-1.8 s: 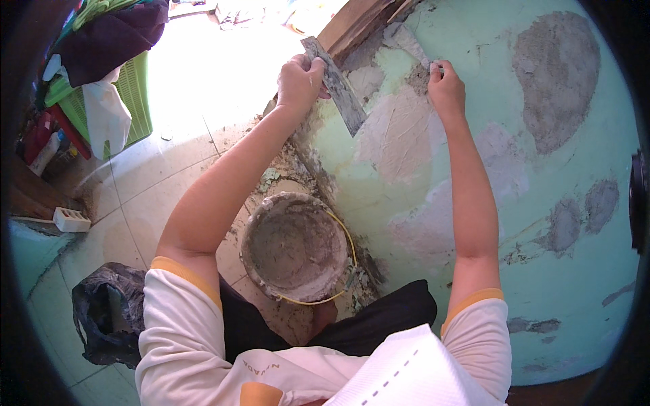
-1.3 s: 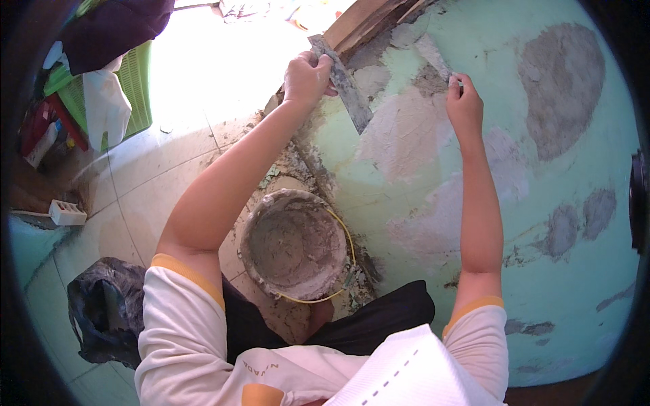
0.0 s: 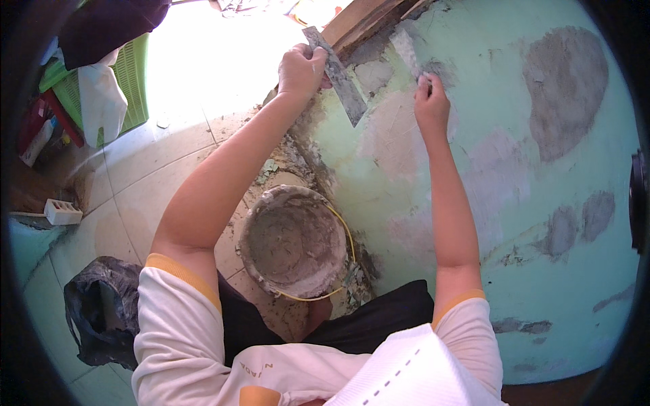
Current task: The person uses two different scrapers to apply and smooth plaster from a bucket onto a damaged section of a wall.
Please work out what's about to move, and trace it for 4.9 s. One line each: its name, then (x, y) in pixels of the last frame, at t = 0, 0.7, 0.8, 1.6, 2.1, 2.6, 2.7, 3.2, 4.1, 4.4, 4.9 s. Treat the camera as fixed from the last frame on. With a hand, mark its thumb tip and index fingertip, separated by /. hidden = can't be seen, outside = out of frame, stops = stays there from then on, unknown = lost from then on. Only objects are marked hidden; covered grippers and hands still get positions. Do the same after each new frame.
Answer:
wide rectangular metal trowel: (337, 78) (341, 76) (333, 75) (334, 77) (333, 78) (330, 78) (326, 78) (321, 72) (321, 78) stops
narrow putty knife with black handle: (412, 61) (421, 56) (426, 70) (419, 51) (417, 48) (415, 59) (420, 67) (420, 80) (441, 110) (429, 98) (421, 102)
left hand: (322, 51)/(321, 62) (323, 50)/(322, 61) (317, 50)/(315, 60) (317, 50)/(318, 60) (316, 52)/(316, 62) (312, 52)/(312, 62) (310, 53)/(311, 62) (303, 48)/(303, 56) (305, 52)/(305, 59) (303, 53)/(301, 61) (300, 53)/(300, 60)
right hand: (422, 81)/(424, 78) (429, 73)/(433, 72) (435, 88)/(438, 88) (428, 65)/(429, 64) (426, 63)/(428, 62) (424, 77)/(426, 76) (427, 83)/(431, 83) (426, 94)/(430, 94) (445, 128)/(447, 128) (430, 122)/(435, 120) (422, 127)/(429, 123)

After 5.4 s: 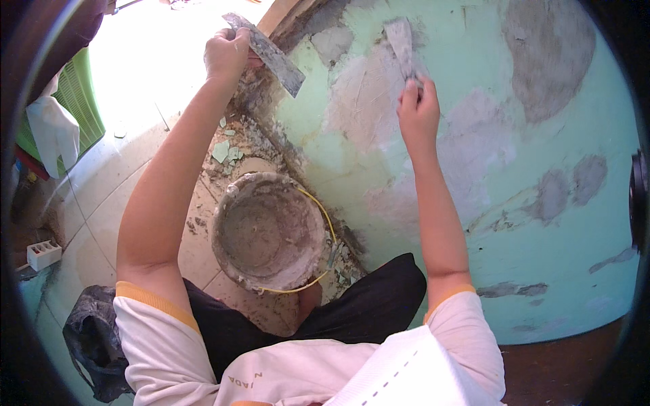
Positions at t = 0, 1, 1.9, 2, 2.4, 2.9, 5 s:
narrow putty knife with black handle: (405, 60) (391, 62) (411, 77) (408, 83) (410, 74) (393, 69) (256, 235)
right hand: (410, 87)/(413, 82) (394, 84)/(401, 79) (407, 103)/(408, 97) (403, 104)/(404, 100) (404, 95)/(407, 91) (387, 89)/(390, 88) (264, 245)/(262, 241)

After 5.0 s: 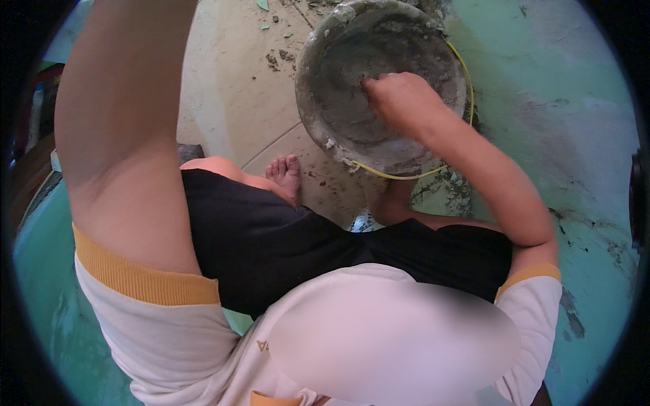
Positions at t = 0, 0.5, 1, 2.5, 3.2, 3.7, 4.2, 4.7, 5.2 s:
narrow putty knife with black handle: (366, 83) (365, 96) (417, 90) hidden hidden hidden hidden hidden hidden
right hand: (374, 100)/(373, 95) (383, 97)/(378, 86) (453, 92)/(441, 88) unknown

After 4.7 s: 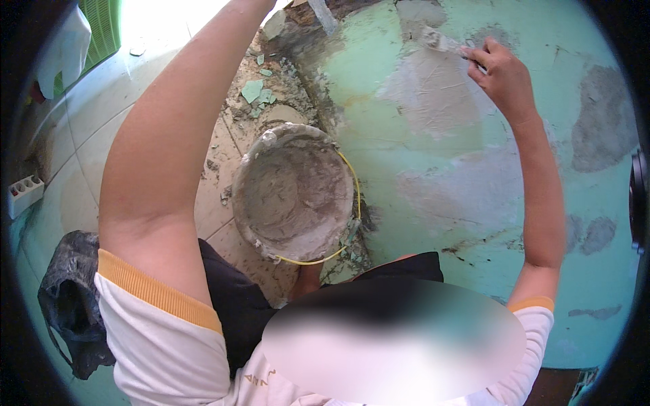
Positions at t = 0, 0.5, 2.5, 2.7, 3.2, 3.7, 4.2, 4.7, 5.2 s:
wide rectangular metal trowel: (321, 9) hidden hidden (286, 130) (294, 124) (293, 130) (292, 133) (296, 138) (294, 142)
narrow putty knife with black handle: (452, 47) (442, 66) (314, 181) hidden hidden hidden (308, 174) (313, 180) (300, 204)
left hand: outside outside outside/(280, 4) (238, 71)/(246, 70) (233, 94)/(245, 93) (238, 91)/(247, 90) (239, 91)/(247, 96) (244, 91)/(251, 96) (243, 96)/(250, 101)
right hand: (474, 65)/(468, 52) (451, 97)/(452, 80) (322, 189)/(330, 188) (307, 185)/(309, 185) (297, 184)/(306, 180) (308, 182)/(312, 181) (313, 189)/(312, 184) (317, 197)/(317, 195) (308, 216)/(310, 216)

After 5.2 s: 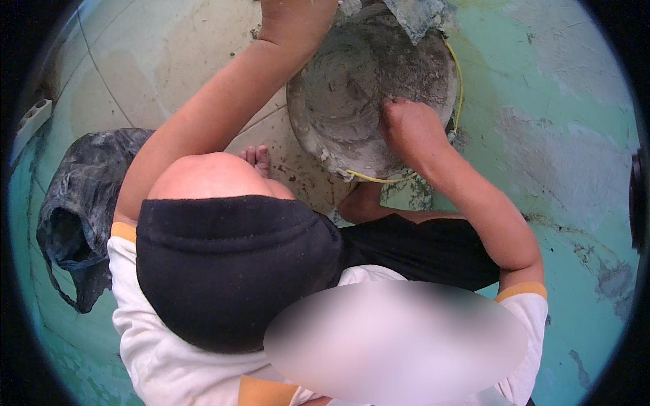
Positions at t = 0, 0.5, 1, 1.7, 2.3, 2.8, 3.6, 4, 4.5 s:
wide rectangular metal trowel: (411, 10) (414, 21) (418, 39) (413, 45) (400, 51) (384, 48) (400, 15) outside outside
narrow putty knife with black handle: (385, 100) (372, 110) (362, 136) (359, 122) (336, 141) (347, 136) (346, 84) (390, 31) (534, 20)
plaster bucket with yellow handle: (371, 90) (371, 90) (371, 90) (371, 90) (371, 90) (363, 119) (373, 99) (384, 44) (384, 44)
right hand: (392, 118)/(394, 118) (385, 123)/(392, 125) (365, 145)/(373, 147) (374, 132)/(369, 141) (340, 148)/(334, 167) (354, 144)/(354, 162) (357, 86)/(353, 95) (408, 61)/(401, 72) (551, 73)/(534, 69)

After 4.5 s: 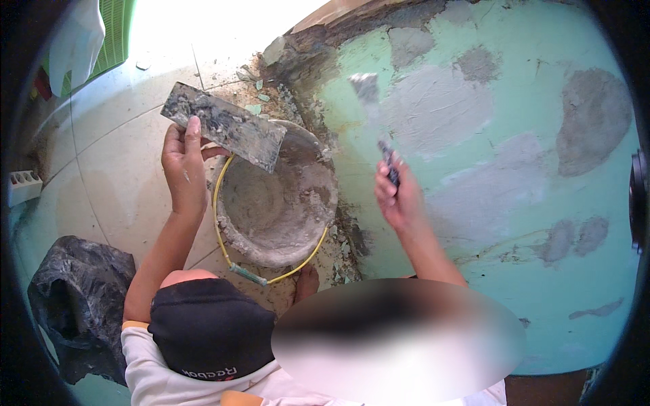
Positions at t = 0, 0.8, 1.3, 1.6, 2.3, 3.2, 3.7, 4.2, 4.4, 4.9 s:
wide rectangular metal trowel: (223, 126) (235, 136) (235, 138) stops
narrow putty knife with black handle: (377, 124) (426, 41) (427, 36) (432, 36) (451, 47) (416, 38) (452, 49) (428, 48) (425, 44) (416, 55)
left hand: (195, 118)/(203, 125) (209, 128)/(216, 135) (210, 130)/(217, 135) (211, 131)/(218, 136) (214, 129)/(222, 135) stops
right hand: (399, 156)/(385, 161) (437, 65)/(437, 52) (443, 62)/(438, 47) (449, 61)/(444, 46) (468, 72)/(462, 54) (434, 60)/(424, 43) (470, 76)/(464, 58) (444, 72)/(438, 56) (441, 72)/(436, 54) (426, 84)/(425, 65)

